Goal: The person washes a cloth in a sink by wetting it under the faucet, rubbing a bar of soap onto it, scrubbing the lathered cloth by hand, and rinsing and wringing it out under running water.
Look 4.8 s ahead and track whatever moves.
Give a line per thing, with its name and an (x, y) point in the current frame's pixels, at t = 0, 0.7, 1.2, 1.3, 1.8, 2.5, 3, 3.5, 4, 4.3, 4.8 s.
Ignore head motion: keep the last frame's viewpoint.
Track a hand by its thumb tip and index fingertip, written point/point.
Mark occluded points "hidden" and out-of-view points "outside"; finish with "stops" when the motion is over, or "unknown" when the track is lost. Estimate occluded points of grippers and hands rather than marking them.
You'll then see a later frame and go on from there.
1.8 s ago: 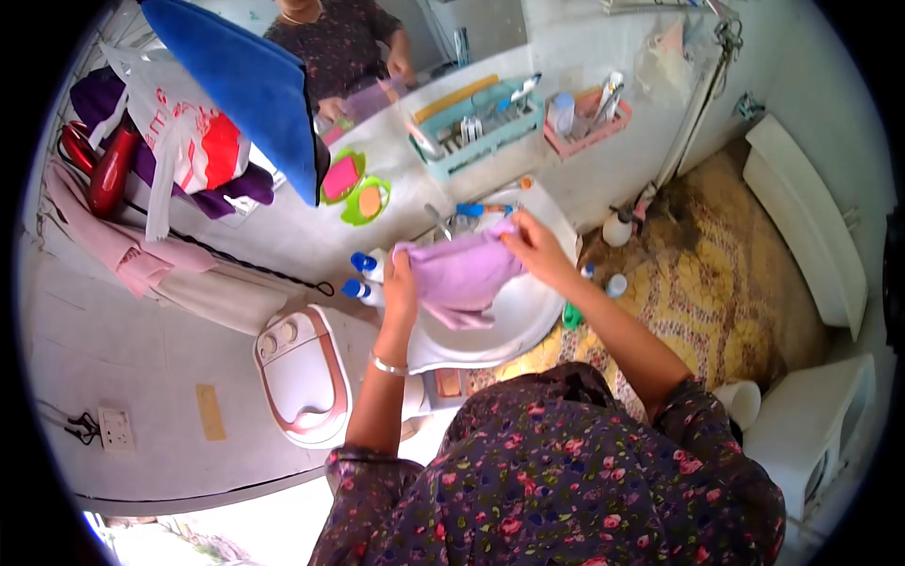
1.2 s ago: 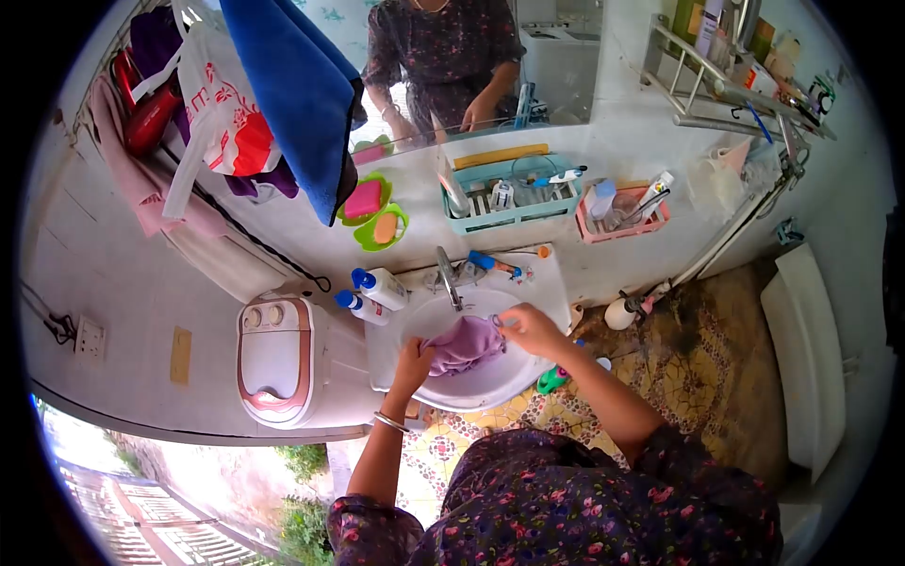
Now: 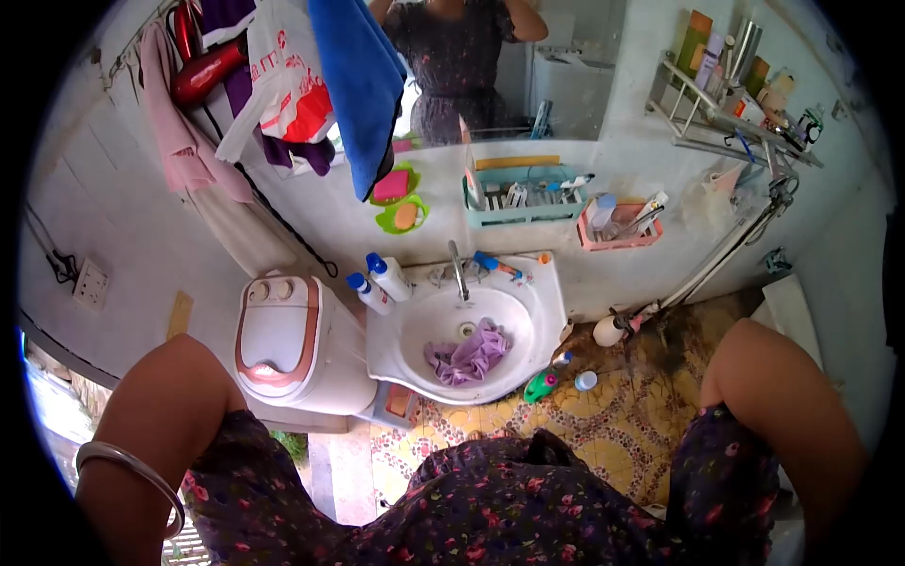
purple cloth: (468, 355) (468, 355) (468, 355) (468, 355) (468, 355) (469, 356) (473, 342) (476, 336) (457, 329) (466, 346) (476, 332)
left hand: outside outside outside outside/(411, 550) (124, 377)/(120, 328) (475, 338)/(474, 346) (475, 332)/(469, 338) (480, 308)/(481, 320) (443, 312)/(452, 319) (452, 326)/(458, 331) (429, 329)/(422, 326)

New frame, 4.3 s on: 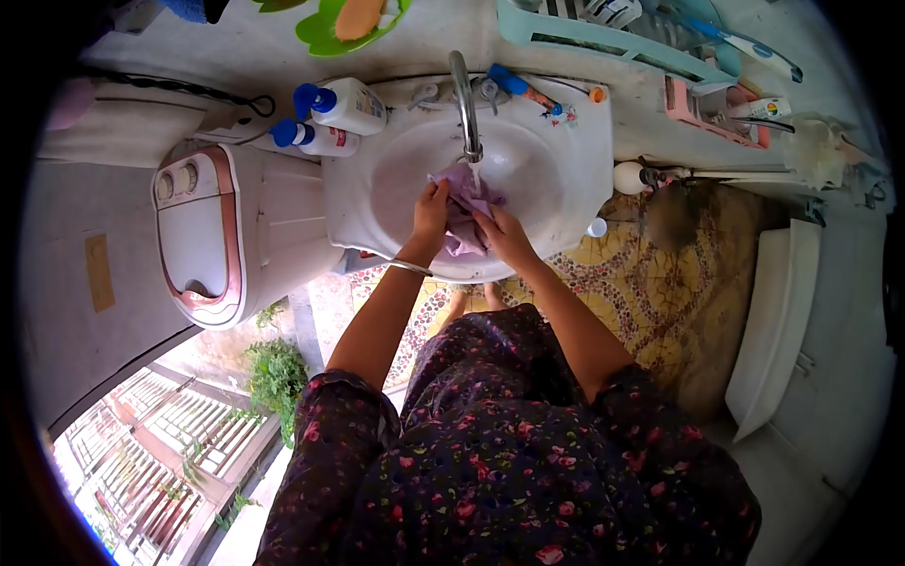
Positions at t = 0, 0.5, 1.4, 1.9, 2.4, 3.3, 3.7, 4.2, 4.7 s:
purple cloth: (464, 209) (482, 200) (470, 196) (456, 194) (438, 194) (466, 203) (502, 197) (499, 199) (478, 200)
left hand: (444, 180)/(453, 187) (408, 201)/(397, 195) (495, 223)/(472, 198) (499, 215)/(488, 196) (484, 202)/(467, 192) (436, 191)/(425, 180) (532, 225)/(529, 218) (525, 210)/(514, 196) (462, 191)/(447, 188)
right hand: (475, 216)/(475, 215) (579, 171)/(575, 167) (499, 247)/(498, 239) (489, 138)/(501, 125) (500, 114)/(512, 98) (504, 201)/(511, 192) (511, 166)/(484, 176) (509, 181)/(493, 188) (507, 186)/(506, 193)

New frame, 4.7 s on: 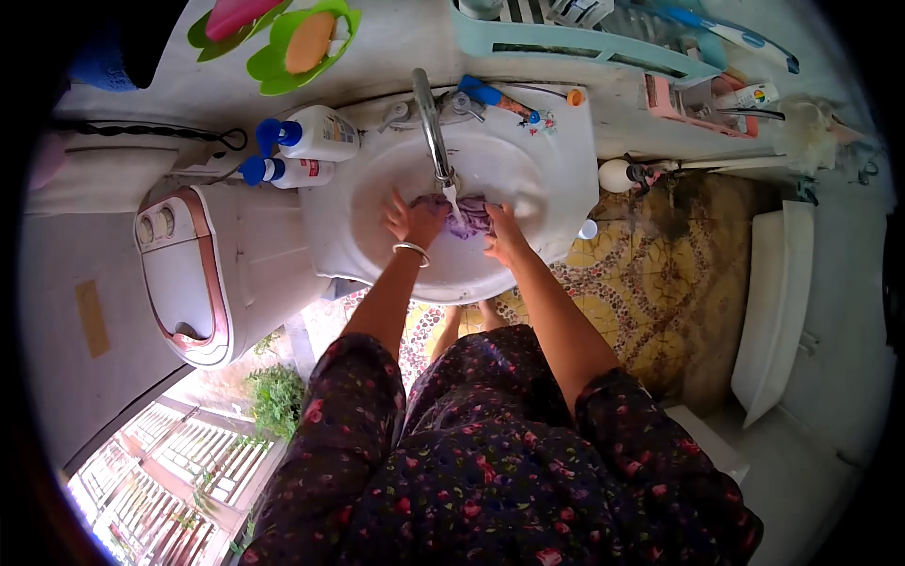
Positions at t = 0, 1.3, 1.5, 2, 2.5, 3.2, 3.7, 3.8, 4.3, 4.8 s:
left hand: (444, 210)/(428, 207) (466, 207)/(450, 203) (501, 228)/(489, 229) (447, 189)/(434, 194) (515, 250)/(504, 241) (425, 202)/(407, 194) (473, 188)/(459, 197) (469, 182)/(447, 193) (447, 177)/(436, 184) (523, 240)/(518, 235)
right hand: (488, 201)/(489, 208) (466, 201)/(453, 208) (481, 188)/(460, 201) (470, 207)/(460, 204) (482, 182)/(463, 191) (483, 208)/(480, 210) (478, 202)/(462, 199) (478, 204)/(463, 202) (468, 205)/(449, 202) (480, 180)/(458, 192)

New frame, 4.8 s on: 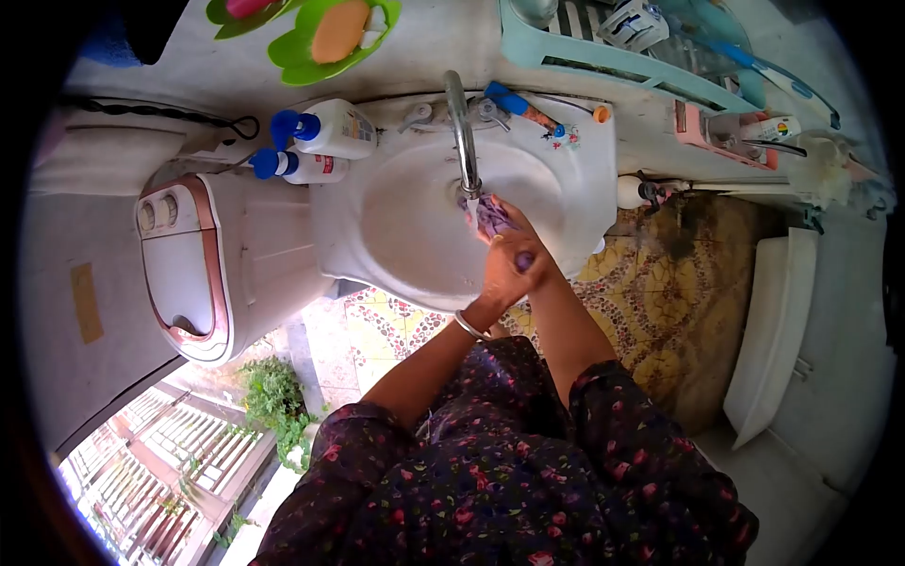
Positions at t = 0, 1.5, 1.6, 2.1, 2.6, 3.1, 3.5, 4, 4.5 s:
purple cloth: (496, 224) (467, 226) (475, 219) (480, 219) (488, 216) (471, 216) (488, 211) (471, 232) (495, 232)
left hand: (542, 257)/(537, 252) (441, 197)/(431, 190) (443, 203)/(428, 197) (498, 210)/(489, 215) (486, 230)/(480, 229) (443, 188)/(435, 191) (492, 230)/(479, 219) (466, 198)/(452, 201) (520, 254)/(508, 242)
right hand: (499, 191)/(476, 201) (506, 212)/(496, 218) (507, 209)/(513, 218) (495, 213)/(473, 214) (497, 198)/(486, 214) (501, 201)/(486, 199) (500, 190)/(489, 197) (482, 211)/(469, 208) (485, 194)/(460, 205)

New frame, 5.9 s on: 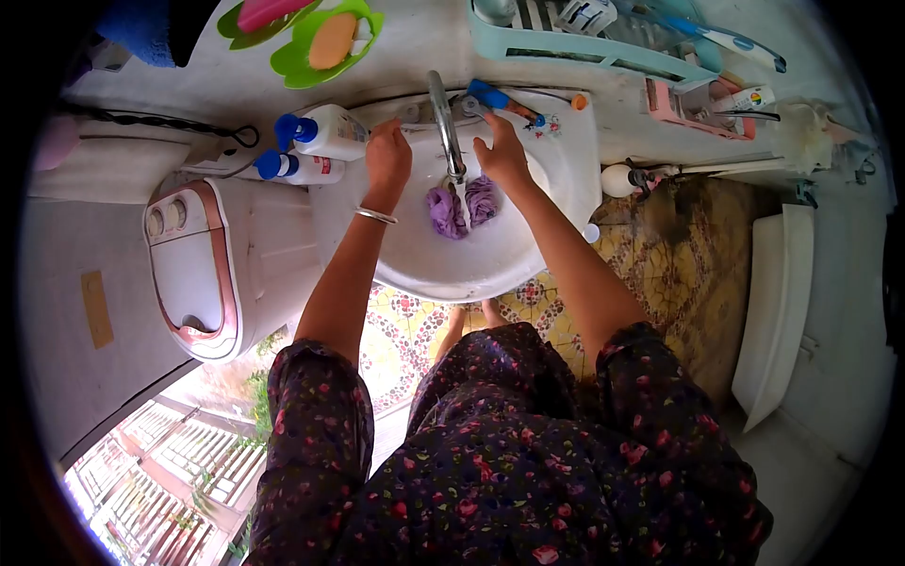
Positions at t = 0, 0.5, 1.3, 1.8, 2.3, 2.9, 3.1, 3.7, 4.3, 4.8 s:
purple cloth: (461, 207) (461, 207) (469, 204) (467, 208) (467, 231) (449, 238) (440, 238) (438, 246) (458, 216) (455, 211)
left hand: (396, 128)/(400, 121) (420, 132)/(416, 129) (468, 229)/(446, 199) (449, 218)/(444, 218) (410, 237)/(413, 217) (420, 227)/(428, 232) (393, 246)/(401, 252) (404, 263)/(422, 263) (452, 214)/(446, 208) (406, 244)/(384, 219)
right hand: (474, 140)/(488, 114) (461, 138)/(476, 119) (486, 257)/(484, 244) (522, 215)/(527, 194) (490, 224)/(497, 198) (448, 229)/(438, 200) (312, 41)/(308, 3) (502, 135)/(493, 90) (635, 271)/(636, 253) (573, 324)/(574, 299)

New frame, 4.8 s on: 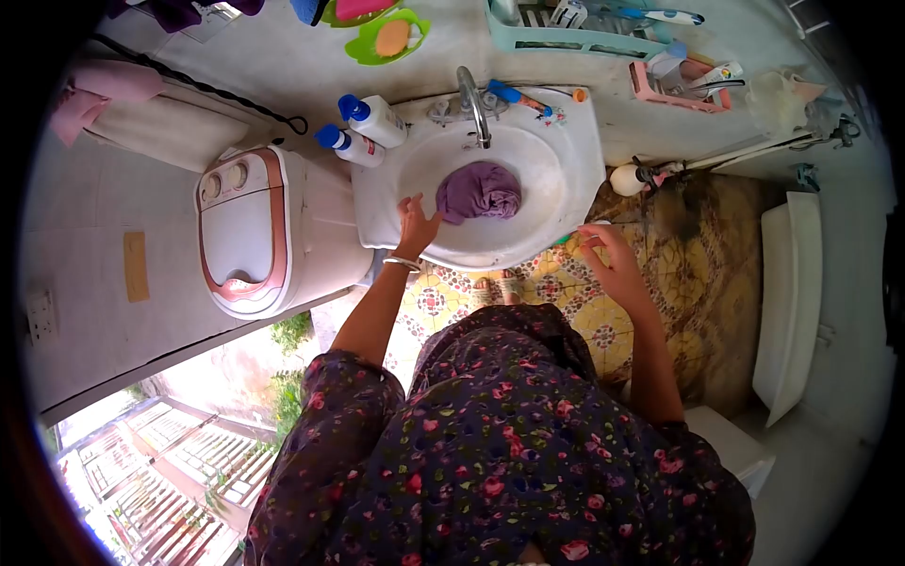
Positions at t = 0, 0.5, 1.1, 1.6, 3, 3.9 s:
small white and blue box: (667, 59) (667, 59) hidden hidden (721, 71) (701, 58)
left hand: (440, 214)/(420, 194) (389, 234)/(381, 217) (506, 296)/(498, 286) (561, 324)/(525, 324) (482, 241)/(470, 226) (408, 34)/(394, 31)
right hand: (585, 249)/(583, 229) (589, 277)/(592, 257) (650, 297)/(647, 285) (682, 282)/(680, 255) (722, 71)/(754, 67) (695, 56)/(720, 45)

